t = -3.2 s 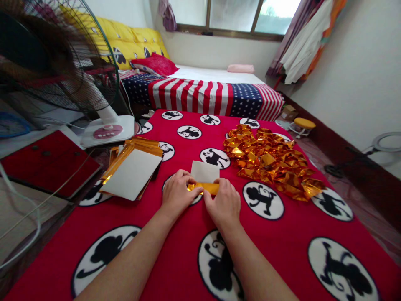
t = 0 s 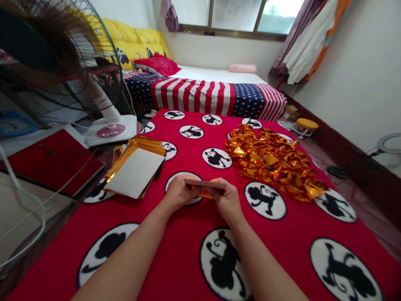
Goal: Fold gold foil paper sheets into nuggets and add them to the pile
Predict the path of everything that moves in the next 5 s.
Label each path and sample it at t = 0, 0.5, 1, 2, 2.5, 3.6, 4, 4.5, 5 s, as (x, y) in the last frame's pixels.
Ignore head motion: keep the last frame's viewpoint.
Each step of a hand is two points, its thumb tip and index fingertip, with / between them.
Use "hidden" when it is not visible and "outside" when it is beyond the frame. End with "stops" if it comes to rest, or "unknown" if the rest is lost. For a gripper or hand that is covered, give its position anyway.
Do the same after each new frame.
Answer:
gold foil paper sheet: (205, 186) (203, 182) (209, 177) (211, 176) (206, 172) stops
left hand: (204, 188)/(201, 190) (205, 188)/(201, 184) (203, 182)/(199, 186) (203, 180)/(198, 187) (195, 174)/(192, 184) (194, 173)/(189, 183) stops
right hand: (209, 187)/(208, 189) (210, 188)/(206, 182) (213, 184)/(212, 179) (213, 183)/(215, 177) (217, 180)/(217, 183) stops

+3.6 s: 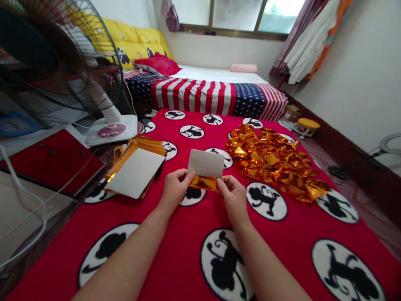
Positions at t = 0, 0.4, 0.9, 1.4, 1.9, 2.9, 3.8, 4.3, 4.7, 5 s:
gold foil paper sheet: (205, 171) (205, 170) (205, 171) (205, 171) (203, 172) (203, 172) (203, 172) (206, 175) (206, 178) (206, 179)
left hand: (195, 173)/(190, 183) (196, 173)/(189, 184) (197, 175)/(190, 185) (196, 172)/(190, 182) (197, 174)/(196, 176) (198, 175)/(196, 179) (191, 170)/(191, 176) (197, 175)/(194, 180) (196, 180)/(191, 181) (194, 181)/(194, 178)
right hand: (218, 179)/(218, 183) (218, 179)/(218, 184) (218, 178)/(217, 183) (217, 179)/(216, 185) (216, 180)/(215, 185) (215, 180)/(215, 185) (217, 179)/(218, 188) (214, 182)/(217, 191) (219, 186)/(221, 182) (222, 188)/(221, 177)

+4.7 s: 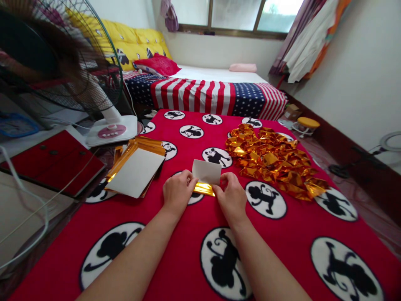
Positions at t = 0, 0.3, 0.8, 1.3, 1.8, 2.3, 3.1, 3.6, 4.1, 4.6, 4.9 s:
left hand: (196, 179)/(191, 180) (193, 180)/(194, 177) (204, 186)/(197, 182) (198, 187)/(198, 182) (206, 189)/(198, 181) (195, 190)/(198, 182) (202, 190)/(198, 184) (193, 188)/(198, 183) (198, 191)/(198, 183) (189, 189)/(198, 182) (201, 191)/(198, 182)
right hand: (218, 185)/(220, 181) (222, 187)/(221, 176) (214, 188)/(213, 189) (202, 188)/(211, 188) (214, 193)/(214, 189) (210, 191)/(213, 188) (210, 192)/(213, 188) (218, 195)/(213, 188) (213, 194)/(212, 188) (218, 196)/(213, 188) (207, 192)/(212, 187)

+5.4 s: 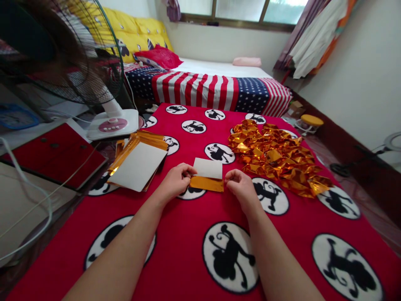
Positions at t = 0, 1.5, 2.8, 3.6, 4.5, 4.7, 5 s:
gold foil paper sheet: (207, 175) (207, 167) (215, 170) (204, 158) (207, 186) (206, 184) (205, 183)
left hand: (191, 180)/(196, 175) (192, 173)/(198, 174) (196, 173)/(195, 155) (192, 162)/(193, 160) (206, 184)/(208, 170) (204, 182)/(206, 170) (206, 178)/(206, 171)
right hand: (228, 186)/(226, 180) (224, 179)/(223, 175) (230, 170)/(227, 171) (232, 168)/(224, 167) (217, 179)/(219, 173) (214, 183)/(216, 172) (213, 183)/(212, 174)

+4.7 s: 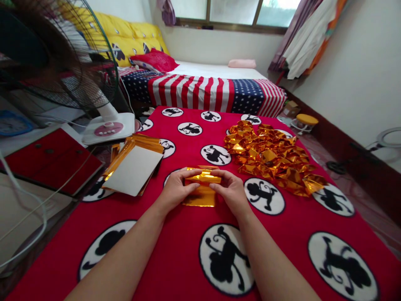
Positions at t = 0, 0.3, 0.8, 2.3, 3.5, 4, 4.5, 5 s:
left hand: (200, 184)/(202, 172) (201, 180)/(202, 173) (201, 180)/(201, 177) (198, 177)/(198, 174) (195, 177)/(195, 180) (197, 177)/(198, 180) (194, 176)/(195, 178) (192, 173)/(194, 174)
right hand: (209, 185)/(211, 174) (208, 184)/(208, 176) (208, 183)/(208, 179) (216, 177)/(219, 177) (214, 179)/(216, 172) (215, 178)/(217, 174) (215, 182)/(214, 178) (210, 185)/(211, 175)

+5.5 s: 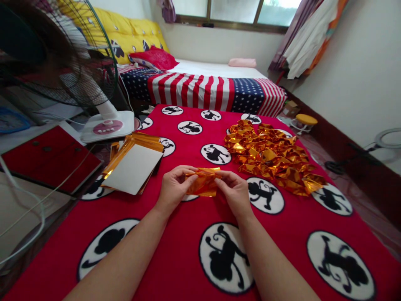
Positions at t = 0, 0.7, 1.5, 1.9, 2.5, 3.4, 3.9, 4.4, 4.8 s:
gold foil paper sheet: (204, 181) (206, 175) (204, 178) (205, 175) (204, 176) (205, 178) (205, 177) (205, 173) (205, 192)
left hand: (197, 176)/(197, 176) (196, 173)/(196, 171) (194, 172)/(194, 172) (193, 172)/(195, 173) (194, 175)/(193, 174) (196, 176)/(188, 168) (197, 176)/(191, 167) (194, 174)/(191, 163) (195, 175)/(195, 168)
right hand: (215, 179)/(215, 174) (220, 178)/(220, 176) (220, 176)/(220, 175) (223, 176)/(223, 178) (223, 175)/(223, 178) (223, 176)/(224, 179) (227, 175)/(226, 175) (222, 176)/(224, 168) (216, 183)/(212, 177)

